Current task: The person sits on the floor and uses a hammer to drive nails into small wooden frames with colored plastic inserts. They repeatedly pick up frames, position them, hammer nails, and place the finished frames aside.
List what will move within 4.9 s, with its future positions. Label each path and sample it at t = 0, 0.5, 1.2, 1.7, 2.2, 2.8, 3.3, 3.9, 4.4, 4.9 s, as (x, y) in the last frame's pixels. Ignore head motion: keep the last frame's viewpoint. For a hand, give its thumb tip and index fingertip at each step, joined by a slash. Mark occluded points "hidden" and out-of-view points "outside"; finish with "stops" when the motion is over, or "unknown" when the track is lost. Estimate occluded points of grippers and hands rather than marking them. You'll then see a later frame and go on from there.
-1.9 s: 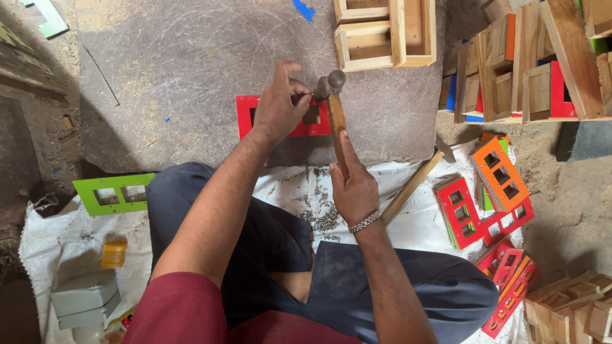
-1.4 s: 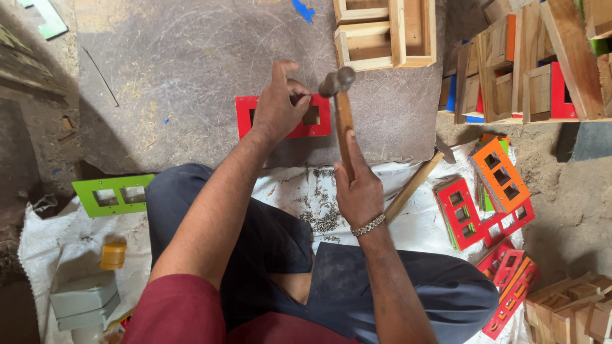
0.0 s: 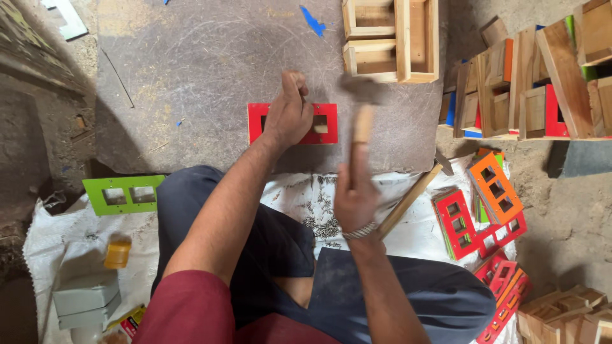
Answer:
ball-peen hammer with wooden handle: (361, 134) (366, 196) (365, 196) (366, 194) (364, 192) (363, 189) (334, 173) (298, 133) (290, 127) (296, 129)
left hand: (304, 101)/(298, 80) (308, 104)/(303, 83) (320, 229)/(318, 225) (329, 220)/(328, 217) (267, 100)/(264, 92) (263, 95)/(268, 94) (264, 101)/(269, 97) (260, 98)/(242, 64) (260, 96)/(238, 65) (256, 99)/(230, 59)
right hand: (342, 165)/(367, 141) (352, 213)/(375, 192) (358, 209)/(348, 199) (360, 206)/(349, 197) (360, 203)/(348, 195) (360, 203)/(355, 196) (323, 208)/(347, 178) (296, 170)/(308, 137) (293, 169)/(302, 135) (297, 167)/(309, 131)

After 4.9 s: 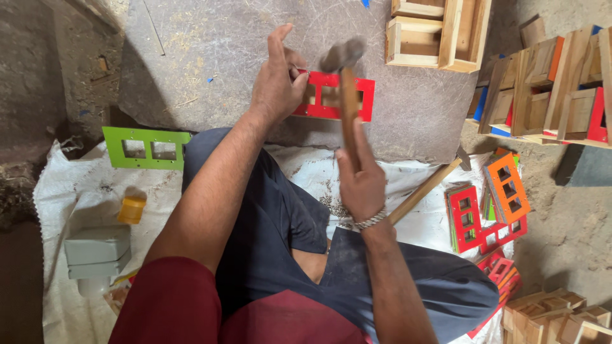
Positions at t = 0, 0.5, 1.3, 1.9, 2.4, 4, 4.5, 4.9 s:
ball-peen hammer with wooden handle: (349, 110) (332, 115) (368, 162) (420, 137) (379, 153) (384, 188) (369, 184) (366, 183)
wooden frame with red three-hole plate: (329, 96) (330, 101) (331, 100) (312, 79) (307, 73) hidden outside outside
plain wooden box frame: (465, 31) (465, 31) (465, 31) (465, 31) (465, 31) (465, 31) (435, 34) (296, 75)
left hand: (300, 73)/(285, 25) (291, 74)/(283, 33) (314, 90)/(311, 49) (321, 107)/(313, 55) (315, 103)/(308, 53) unknown
right hand: (342, 149)/(363, 114) (331, 149)/(349, 123) (349, 198)/(373, 174) (382, 183)/(415, 164) (359, 184)/(389, 158) (375, 202)/(384, 185) (357, 196)/(351, 194) (355, 191)/(351, 189)

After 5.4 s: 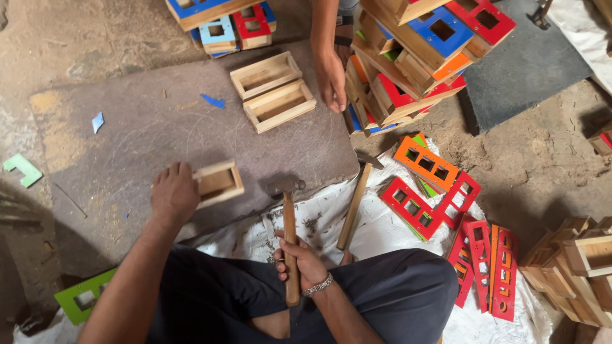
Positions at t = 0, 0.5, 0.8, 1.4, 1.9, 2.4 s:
ball-peen hammer with wooden handle: (290, 231) (281, 213) (296, 171) (291, 235) (271, 217) (275, 213)
plain wooden box frame: (203, 187) (205, 177) (206, 177) (203, 180) (251, 180) (250, 177)
left hand: (194, 183)/(188, 171) (200, 185)/(198, 171) (200, 185)/(199, 175) (179, 198)/(169, 181) (230, 200)/(223, 188) (222, 200)/(216, 188)
right hand: (282, 241)/(276, 235) (272, 243)/(281, 234) (268, 207)/(278, 193) (278, 260)/(287, 257) (256, 249)/(267, 243) (261, 244)/(268, 235)

